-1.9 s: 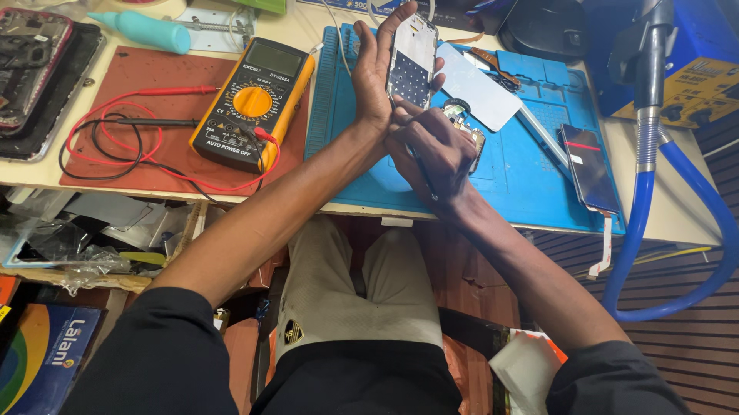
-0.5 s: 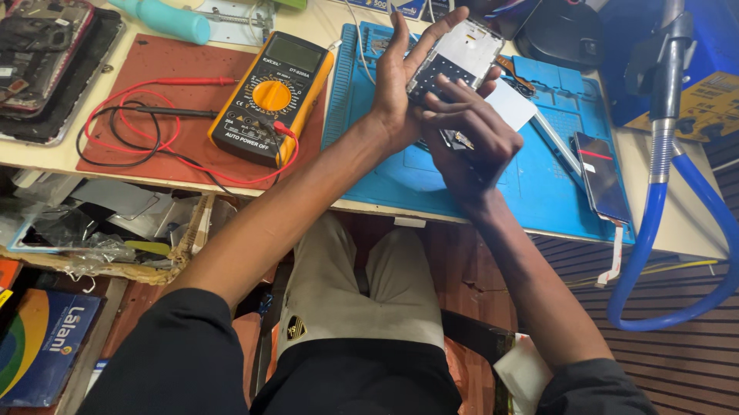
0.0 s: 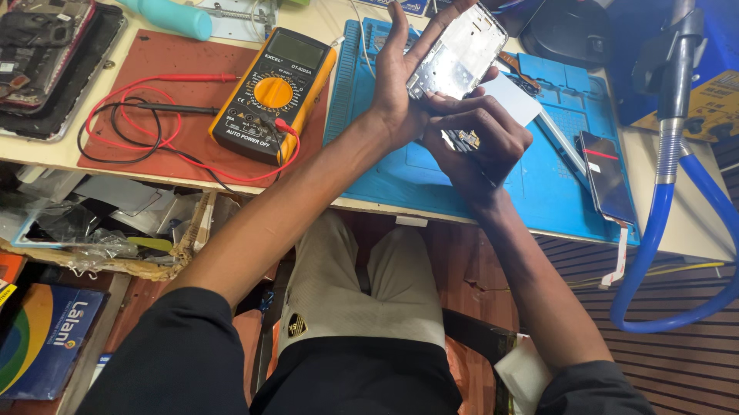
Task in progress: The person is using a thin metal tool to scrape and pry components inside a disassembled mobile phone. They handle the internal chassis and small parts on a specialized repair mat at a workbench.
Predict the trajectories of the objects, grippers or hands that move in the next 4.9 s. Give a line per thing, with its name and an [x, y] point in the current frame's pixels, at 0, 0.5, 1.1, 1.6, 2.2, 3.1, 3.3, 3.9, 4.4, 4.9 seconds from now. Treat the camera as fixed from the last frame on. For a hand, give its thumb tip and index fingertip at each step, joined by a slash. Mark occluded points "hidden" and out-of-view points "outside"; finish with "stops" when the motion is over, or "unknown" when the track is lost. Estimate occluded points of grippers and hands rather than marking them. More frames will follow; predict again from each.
thin dark metal tool: [469, 158] [457, 157] [454, 161] [443, 161] [444, 160] [451, 159] [444, 156] [459, 151] [455, 146] [459, 140]
left hand: [384, 9]/[469, 0] [372, 19]/[462, 4] [371, 15]/[459, 3] [379, 20]/[452, 3] [377, 20]/[456, 3] [379, 14]/[461, 5] stops
right hand: [429, 119]/[440, 118] [420, 115]/[433, 118] [422, 114]/[426, 120] [419, 119]/[426, 124] [420, 114]/[427, 122] [422, 121]/[430, 127] [421, 116]/[431, 121] [420, 116]/[434, 123] [424, 104]/[435, 111] [426, 103]/[437, 108]

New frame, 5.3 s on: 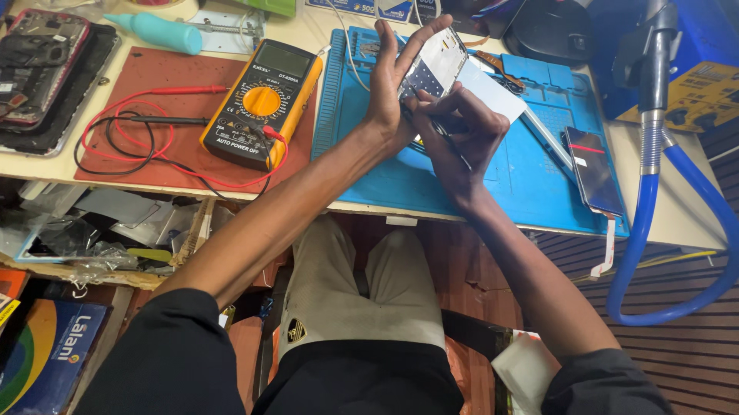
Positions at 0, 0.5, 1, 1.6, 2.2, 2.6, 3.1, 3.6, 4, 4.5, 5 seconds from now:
silver and black phone chassis: [433, 69] [436, 71] [441, 68] [451, 74] [451, 71] [446, 67] [446, 67] [460, 56] [460, 59] [467, 58] [472, 60]
thin dark metal tool: [446, 141] [445, 143] [448, 151] [464, 137] [479, 114] [539, 96] [515, 53] [535, 48] [533, 50] [539, 55] [541, 57]
left hand: [371, 25]/[447, 17] [381, 29]/[450, 23] [377, 18]/[455, 13] [390, 20]/[473, 23] [395, 16]/[471, 16] [420, 25]/[451, 22] [430, 42]/[438, 33] [409, 63]/[420, 43] [418, 57]/[414, 62] [411, 69]/[432, 55] [417, 68]/[431, 52]
right hand: [413, 105]/[427, 110] [416, 106]/[424, 106] [415, 115]/[424, 117] [419, 111]/[432, 111] [430, 104]/[449, 98] [520, 85]/[497, 79] [480, 53]/[475, 59] [497, 44]/[495, 54] [499, 43]/[493, 48] [507, 41]/[499, 45] [517, 45]/[507, 52]

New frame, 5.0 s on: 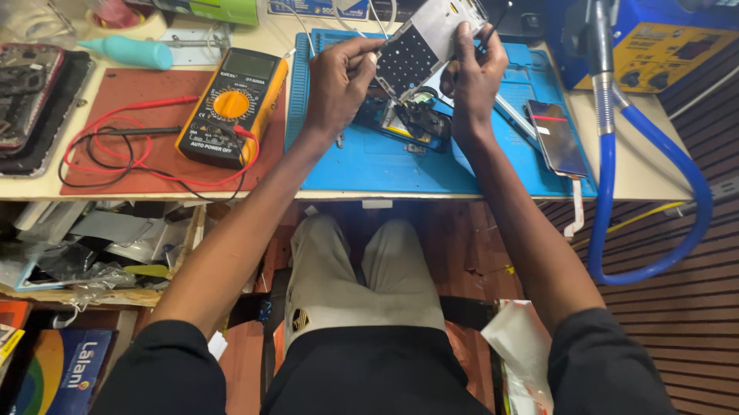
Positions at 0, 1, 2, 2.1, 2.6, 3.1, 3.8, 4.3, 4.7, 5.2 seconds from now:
silver and black phone chassis: [425, 44] [417, 71] [415, 58] [415, 67] [415, 67] [390, 77] [375, 81] [375, 85] [374, 88] [369, 83]
thin dark metal tool: [490, 32] [470, 51] [474, 20] [476, 31] [480, 36] [464, 39] [489, 60] [482, 64] [479, 64] [486, 65]
left hand: [373, 58]/[385, 41] [368, 82]/[379, 74] [371, 70]/[378, 62] [374, 75]/[382, 69] [345, 41]/[387, 71] [352, 36]/[408, 63] [345, 48]/[401, 59] [349, 53]/[404, 64] [330, 27]/[405, 56] [316, 26]/[403, 51]
right hand: [464, 23]/[458, 32] [451, 55]/[443, 54] [451, 36]/[440, 40] [453, 43]/[442, 45] [456, 45]/[440, 57] [431, 54]/[425, 62] [508, 41]/[460, 42] [500, 38]/[447, 59] [498, 39]/[450, 60] [501, 37]/[457, 58]

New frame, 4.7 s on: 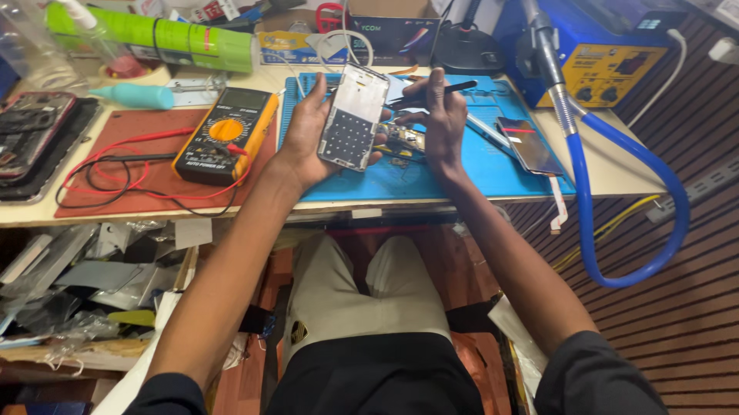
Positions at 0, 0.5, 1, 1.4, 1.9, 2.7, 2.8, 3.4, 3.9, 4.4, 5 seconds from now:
silver and black phone chassis: [353, 116] [350, 113] [350, 113] [349, 114] [341, 125] [348, 120] [348, 118] [350, 117] [350, 116] [351, 118] [354, 120]
thin dark metal tool: [432, 93] [438, 94] [438, 94] [437, 94] [433, 93] [405, 124] [395, 130] [378, 144] stops
left hand: [317, 72]/[376, 93] [307, 72]/[374, 89] [329, 83]/[372, 89] [318, 74]/[372, 88] [312, 76]/[366, 87] [326, 83]/[364, 94] [325, 87]/[357, 93] [330, 86]/[356, 92] [329, 88]/[354, 94] [331, 90]/[356, 97] [335, 88]/[358, 96]
right hand: [442, 73]/[411, 94] [445, 73]/[415, 91] [446, 74]/[416, 93] [444, 72]/[416, 92] [409, 94]/[405, 89] [364, 122]/[381, 109] [355, 133]/[367, 117] [342, 150]/[350, 140] stops

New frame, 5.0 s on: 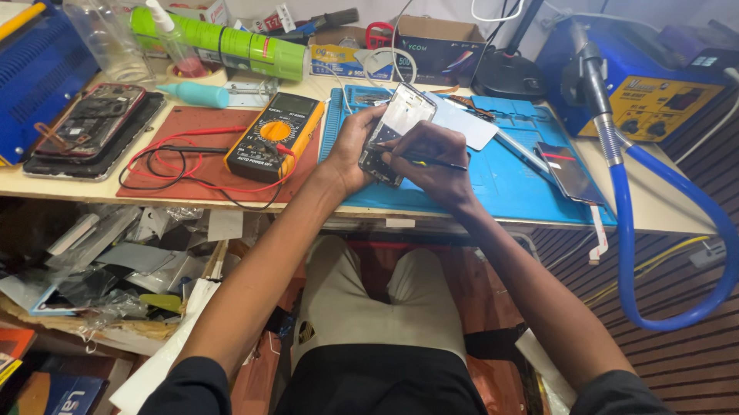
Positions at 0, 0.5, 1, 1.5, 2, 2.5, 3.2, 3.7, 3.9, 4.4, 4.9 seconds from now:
thin dark metal tool: [423, 158] [424, 157] [427, 151] [422, 142] [419, 151] [418, 152] [419, 156] [422, 156] stops

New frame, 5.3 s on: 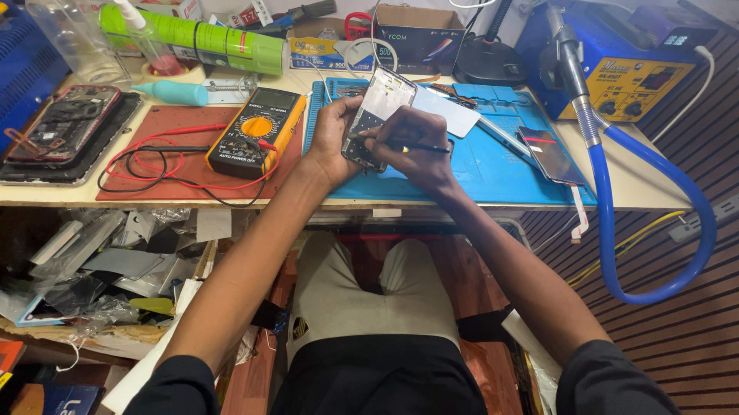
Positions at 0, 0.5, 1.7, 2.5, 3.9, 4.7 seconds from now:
silver and black phone chassis: [379, 119] [379, 121] [380, 123] [378, 126] [352, 113] [344, 105]
thin dark metal tool: [406, 144] [407, 144] [412, 137] [413, 135] [413, 136] [423, 131]
left hand: [360, 93]/[379, 99] [358, 101]/[381, 106] [361, 101]/[384, 104] [363, 104]/[389, 109] [293, 98]/[352, 88] [296, 93]/[348, 82]
right hand: [371, 147]/[381, 141] [372, 145]/[380, 140] [377, 133]/[388, 131] [380, 133]/[390, 130] [377, 132]/[388, 128] [388, 124]/[400, 118]

